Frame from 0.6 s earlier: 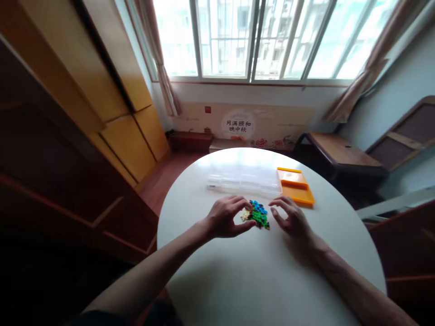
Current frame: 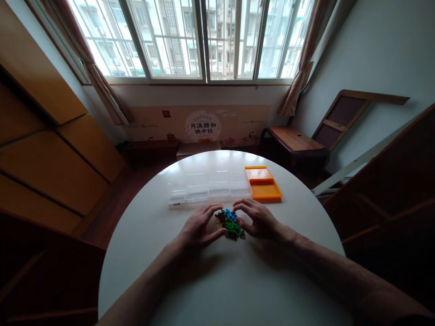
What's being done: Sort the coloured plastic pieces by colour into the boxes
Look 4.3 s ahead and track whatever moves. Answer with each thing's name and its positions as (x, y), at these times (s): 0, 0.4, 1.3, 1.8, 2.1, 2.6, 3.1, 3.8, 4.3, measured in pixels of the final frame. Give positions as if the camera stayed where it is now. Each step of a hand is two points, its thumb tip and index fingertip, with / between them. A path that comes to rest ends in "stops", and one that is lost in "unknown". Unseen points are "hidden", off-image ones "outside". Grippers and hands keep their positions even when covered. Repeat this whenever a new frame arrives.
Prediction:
left hand: (224, 230)/(225, 209) (221, 236)/(222, 206) (216, 262)/(215, 216) (216, 260)/(217, 217) (225, 231)/(222, 213) (218, 220)/(220, 215) (220, 223)/(222, 217) (220, 220)/(222, 220) (219, 218)/(219, 219)

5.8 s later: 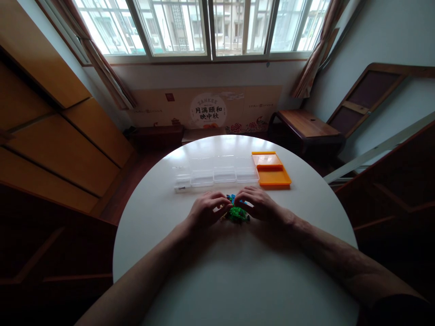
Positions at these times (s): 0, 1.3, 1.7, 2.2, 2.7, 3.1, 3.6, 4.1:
dark green flat plastic piece: (232, 205) (245, 187) (266, 176) stops
small green plastic piece: hidden hidden hidden hidden (234, 203) (238, 203) (240, 199) (264, 172)
left hand: (231, 207)/(229, 208) (230, 206)/(232, 202) (231, 213)/(233, 207) (234, 216)/(236, 214) (235, 206)/(235, 205) (238, 205)/(237, 204) (237, 204)/(237, 203) (230, 211)/(232, 209)
right hand: (238, 205)/(236, 206) (249, 189)/(249, 189) (269, 175)/(272, 174) (254, 184)/(257, 188) (246, 201)/(246, 199) (242, 210)/(241, 202) (245, 201)/(243, 200) (267, 174)/(269, 174)

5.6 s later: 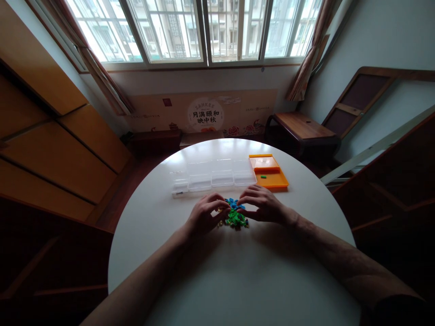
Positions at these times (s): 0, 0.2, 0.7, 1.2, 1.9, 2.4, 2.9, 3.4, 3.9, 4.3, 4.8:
small green plastic piece: (230, 207) (233, 208) (234, 208) (260, 176) hidden hidden hidden hidden hidden hidden hidden
small green plastic piece: hidden hidden hidden hidden hidden hidden (230, 208) (233, 207) (251, 182) (262, 176) hidden
left hand: (229, 211)/(229, 210) (231, 211)/(231, 211) (232, 211)/(232, 211) (225, 210)/(229, 210) (227, 215)/(229, 215) (228, 214)/(229, 215) (229, 208)/(227, 209) (232, 209)/(230, 210) (228, 212)/(228, 211) (229, 220)/(231, 217) (232, 215)/(232, 215)
right hand: (239, 212)/(239, 208) (238, 214)/(238, 210) (239, 211)/(237, 211) (261, 177)/(263, 180) (256, 180)/(257, 183) (252, 185)/(252, 188) (238, 210)/(238, 205) (238, 211)/(237, 210) (255, 184)/(255, 186) (264, 176)/(265, 178) (258, 179)/(261, 186)

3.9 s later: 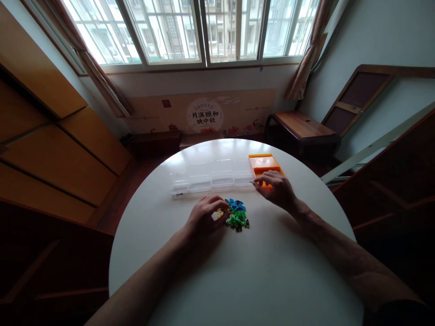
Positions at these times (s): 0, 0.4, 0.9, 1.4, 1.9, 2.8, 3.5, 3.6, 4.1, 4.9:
small green plastic piece: (251, 182) (262, 176) hidden hidden hidden hidden hidden hidden hidden hidden
small green plastic piece: hidden hidden (233, 213) (236, 208) (237, 207) (264, 176) hidden hidden hidden hidden
small green plastic piece: hidden hidden hidden hidden hidden hidden (244, 214) (244, 213) (252, 188) hidden
left hand: (229, 213)/(228, 211) (230, 220)/(232, 217) (233, 215)/(233, 215) (236, 208)/(236, 208) (236, 209)/(237, 208) (230, 211)/(231, 211) (229, 213)/(230, 213) stops
right hand: (255, 183)/(256, 185) (265, 175)/(266, 177) (258, 179)/(261, 185) (238, 215)/(242, 209) (240, 210)/(239, 208) (267, 174)/(269, 178) (248, 217)/(247, 216) (247, 217)/(245, 215) (254, 188)/(254, 190) (248, 206)/(248, 205)

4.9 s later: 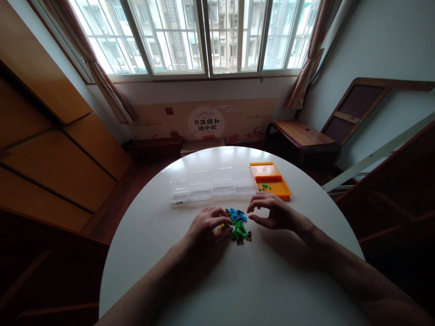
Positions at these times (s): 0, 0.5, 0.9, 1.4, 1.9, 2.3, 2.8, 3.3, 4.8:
bright green plastic piece: hidden (243, 226) (252, 201) (263, 185) hidden hidden hidden hidden hidden
right hand: (250, 217)/(250, 216) (246, 229)/(247, 227) (256, 201)/(257, 202) (265, 185)/(267, 188) (257, 192)/(260, 198) (251, 200)/(256, 206) (251, 203)/(255, 208) (249, 204)/(254, 209) (244, 210)/(247, 215)

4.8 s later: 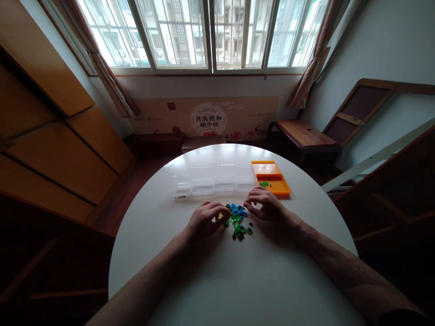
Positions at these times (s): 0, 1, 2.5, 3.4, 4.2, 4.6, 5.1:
small green plastic piece: (230, 216) (240, 213) (260, 185) hidden hidden hidden hidden
small green plastic piece: hidden hidden hidden hidden (230, 217) (235, 216) (263, 182)
left hand: (230, 216)/(229, 217) (241, 214)/(238, 216) (222, 216)/(223, 217) (228, 223)/(228, 223) (229, 218)/(229, 218) (235, 219)/(235, 220) (226, 212)/(228, 213)
right hand: (246, 205)/(249, 211) (243, 219)/(242, 216) (264, 185)/(263, 184) (252, 195)/(249, 196) (243, 213)/(239, 211) (238, 221)/(236, 220) (265, 182)/(266, 183)

